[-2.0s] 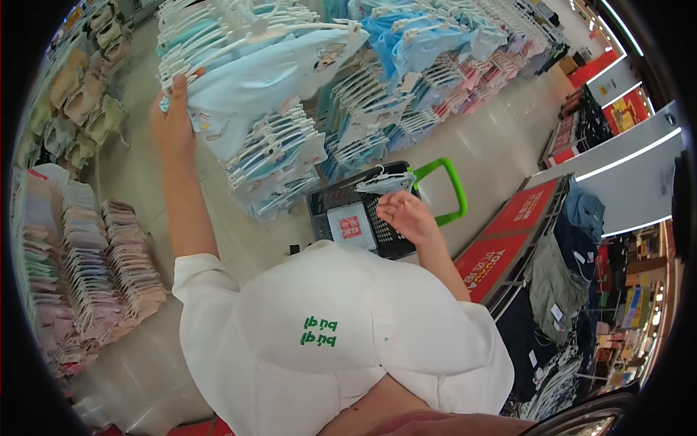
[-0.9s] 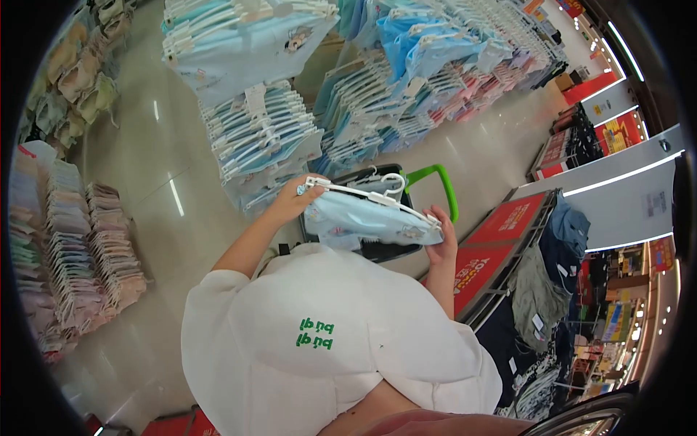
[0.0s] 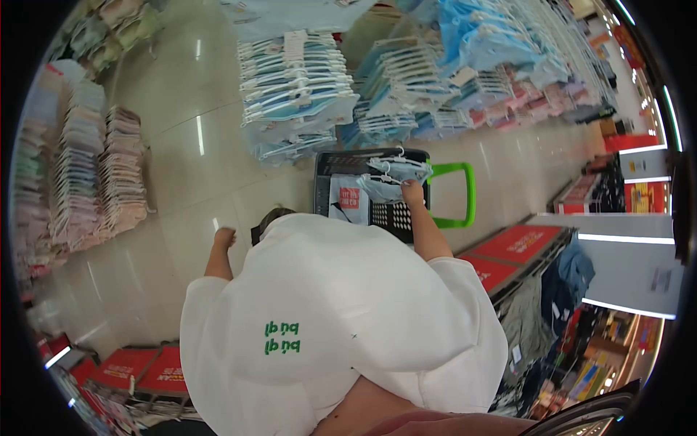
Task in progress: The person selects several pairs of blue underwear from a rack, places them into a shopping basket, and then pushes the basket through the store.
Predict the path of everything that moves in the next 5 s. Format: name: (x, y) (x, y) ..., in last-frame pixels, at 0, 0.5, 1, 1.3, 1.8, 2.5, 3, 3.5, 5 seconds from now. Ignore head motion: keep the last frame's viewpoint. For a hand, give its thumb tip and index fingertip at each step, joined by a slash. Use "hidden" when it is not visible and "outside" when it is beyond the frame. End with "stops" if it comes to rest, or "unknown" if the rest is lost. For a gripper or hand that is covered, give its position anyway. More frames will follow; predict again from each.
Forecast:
pale blue underwear on white hanger: (383, 189) (380, 171) (378, 176) (383, 173) stops
pale blue underwear on white hanger: (296, 15) (296, 15) (296, 15) (296, 15) (296, 15) (296, 15) (316, 0) (340, 37) (361, 237)
left hand: (234, 229)/(234, 236) (232, 285)/(232, 286) (219, 271)/(219, 269) (218, 181)/(217, 175) outside outside (252, 1)/outside outside (356, 204)/(353, 201)
right hand: (401, 184)/(405, 183) (394, 152)/(393, 148) (400, 167)/(402, 162) (404, 188)/(421, 185) (396, 221)/(399, 221) (392, 232)/(394, 235) (384, 238)/(385, 243) (378, 238)/(377, 245) (398, 218)/(396, 212)

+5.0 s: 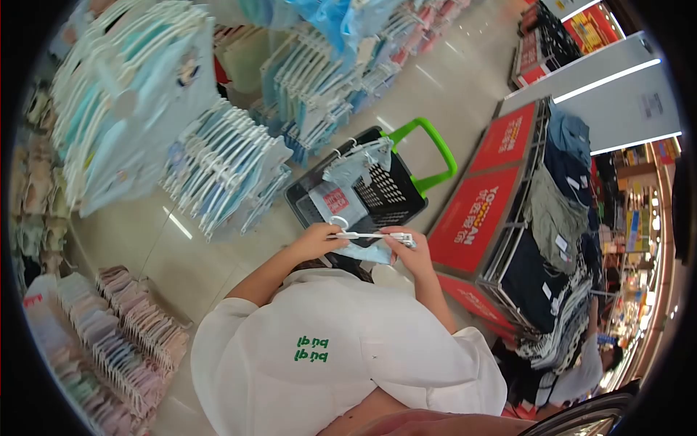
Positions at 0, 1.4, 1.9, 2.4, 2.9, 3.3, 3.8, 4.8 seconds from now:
pale blue underwear on white hanger: (368, 247) (341, 178) (335, 173) stops
pale blue underwear on white hanger: (153, 125) (153, 125) (153, 125) (155, 119) (175, 136) (227, 180) (330, 229) (330, 180)
left hand: (346, 243)/(341, 239) (322, 235)/(319, 234) (150, 235)/(130, 229) (90, 210)/(66, 202) (99, 230)/(85, 227) (145, 255)/(128, 245) (284, 231)/(281, 226) (293, 311)/(294, 309)
right hand: (389, 237)/(384, 232) (354, 182)/(361, 176) (277, 146)/(272, 137) (179, 46)/(208, 7) (213, 45)/(245, 19) (295, 97)/(345, 55) (373, 210)/(371, 206) (327, 171)/(328, 167)

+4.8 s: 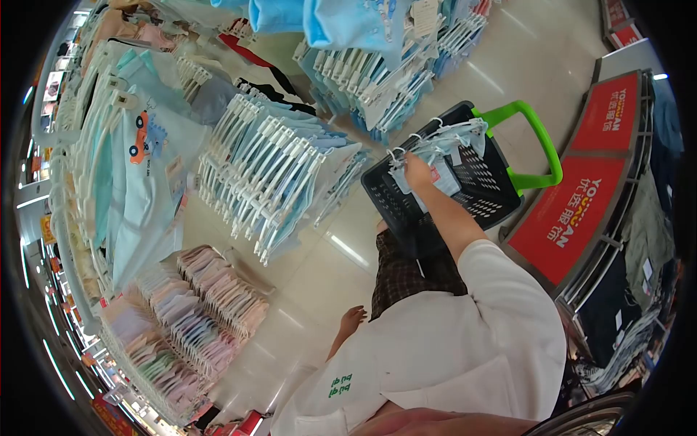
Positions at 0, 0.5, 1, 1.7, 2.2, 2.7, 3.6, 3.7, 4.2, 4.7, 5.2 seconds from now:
black shopping basket with green handle: (441, 180) (441, 180) (442, 182) (461, 168) (502, 143) (512, 130) (521, 125) stops
pale blue underwear on white hanger: (412, 169) (413, 168) (471, 114) stops
bright blue underwear on white hanger: (354, 24) (354, 24) (354, 24) (354, 24) (354, 24) (354, 24) outside outside outside (564, 56) (579, 87)
left hand: (361, 311)/(363, 307) (339, 308)/(339, 301) (348, 279)/(348, 274) (390, 289)/(385, 285) (396, 300)/(396, 291) (251, 110)/(245, 94) outside outside unknown
right hand: (405, 163)/(406, 158) (429, 186)/(434, 167) (543, 184)/(556, 168) (561, 146)/(568, 137) (597, 133)/(603, 127) (598, 128)/(613, 115) (591, 128)/(614, 116) (590, 128)/(614, 117) (591, 126)/(615, 114) (591, 86)/(599, 77) (616, 90)/(615, 81)

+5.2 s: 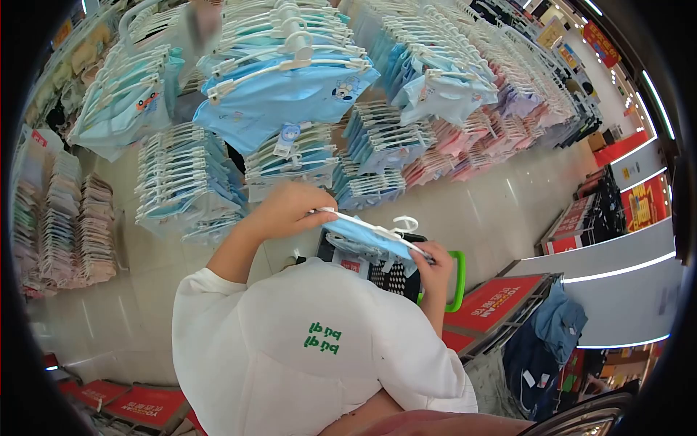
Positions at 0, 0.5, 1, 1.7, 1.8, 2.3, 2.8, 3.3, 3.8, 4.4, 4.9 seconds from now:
bright blue underwear on white hanger: (370, 238) (357, 246) (352, 252) (360, 251) (360, 251) (366, 285) (370, 291) (379, 264) (333, 253) (335, 261) (336, 264)
bright blue underwear on white hanger: (283, 105) (295, 98) (313, 97) (351, 260) (354, 261) (365, 291) (368, 297) (385, 271) (334, 260) (341, 264) (349, 274)
left hand: (332, 219)/(330, 213) (242, 87)/(232, 69) (253, 86)/(247, 83) (325, 234)/(324, 229) (329, 241)/(326, 236) (343, 289)/(335, 282) (344, 291)/(339, 285) (341, 271)/(336, 259) (316, 256)/(317, 259) (315, 261)/(312, 260) (317, 269)/(315, 265)
right hand: (412, 252)/(415, 246) (417, 266)/(421, 262) (414, 272)/(420, 267) (407, 273)/(411, 265) (407, 273)/(411, 267) (392, 294)/(394, 290) (392, 299)/(394, 295) (365, 271)/(365, 269) (319, 269)/(322, 264) (323, 273)/(326, 271) (330, 281)/(332, 277)

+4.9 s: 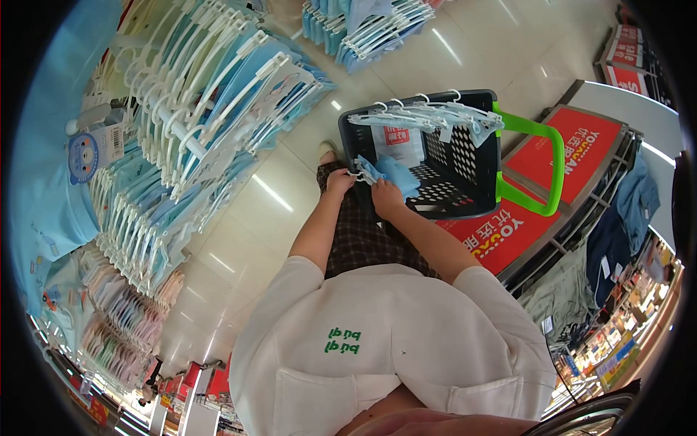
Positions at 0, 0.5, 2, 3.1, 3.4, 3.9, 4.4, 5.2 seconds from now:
bright blue underwear on white hanger: (376, 174) (375, 179) (379, 170) (378, 199) stops
bright blue underwear on white hanger: (399, 178) hidden (383, 161) (372, 158) (365, 167) (364, 169) (366, 167) (369, 185)
left hand: (355, 178)/(350, 170) (353, 184)/(350, 177) (353, 192)/(352, 181) (343, 203)/(338, 193) (288, 237)/(287, 231) (262, 263)/(262, 257) (259, 248)/(262, 242) unknown
right hand: (378, 197)/(377, 189) (380, 211)/(377, 200) (388, 141)/(387, 134) (377, 185)/(378, 181) (357, 187)/(356, 184) (351, 181)/(353, 181) (354, 186)/(359, 179) unknown

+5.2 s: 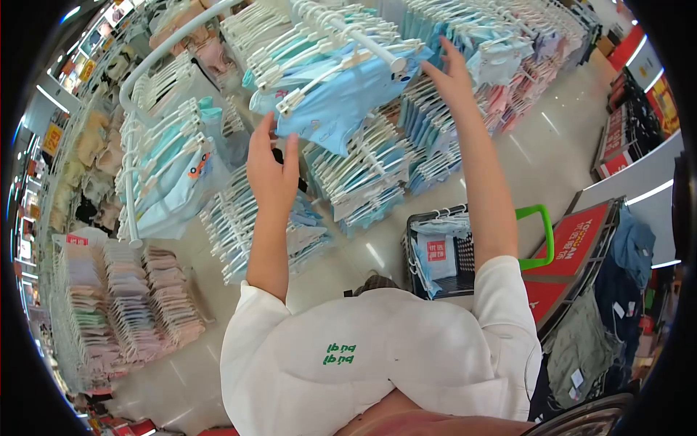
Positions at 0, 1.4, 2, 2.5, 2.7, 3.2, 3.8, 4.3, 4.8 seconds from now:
bright blue underwear on white hanger: (343, 100) (396, 135) (412, 161) (468, 261) (484, 265) (481, 266) (441, 259) (429, 250) (427, 249)
left hand: (294, 136)/(271, 116) (317, 160)/(313, 147) (341, 201)/(332, 188) (442, 244)/(440, 237) (460, 253)/(458, 247) (358, 316)/(360, 313) (369, 357)/(369, 355) (352, 344)/(350, 343) (343, 293)/(342, 293)
right hand: (427, 59)/(449, 38) (482, 85)/(480, 71) (518, 135)/(517, 117) (516, 274)/(511, 268) (535, 273)/(531, 265) (498, 272)/(497, 266) (448, 269)/(445, 261) (437, 260)/(433, 253) (432, 270)/(426, 266)

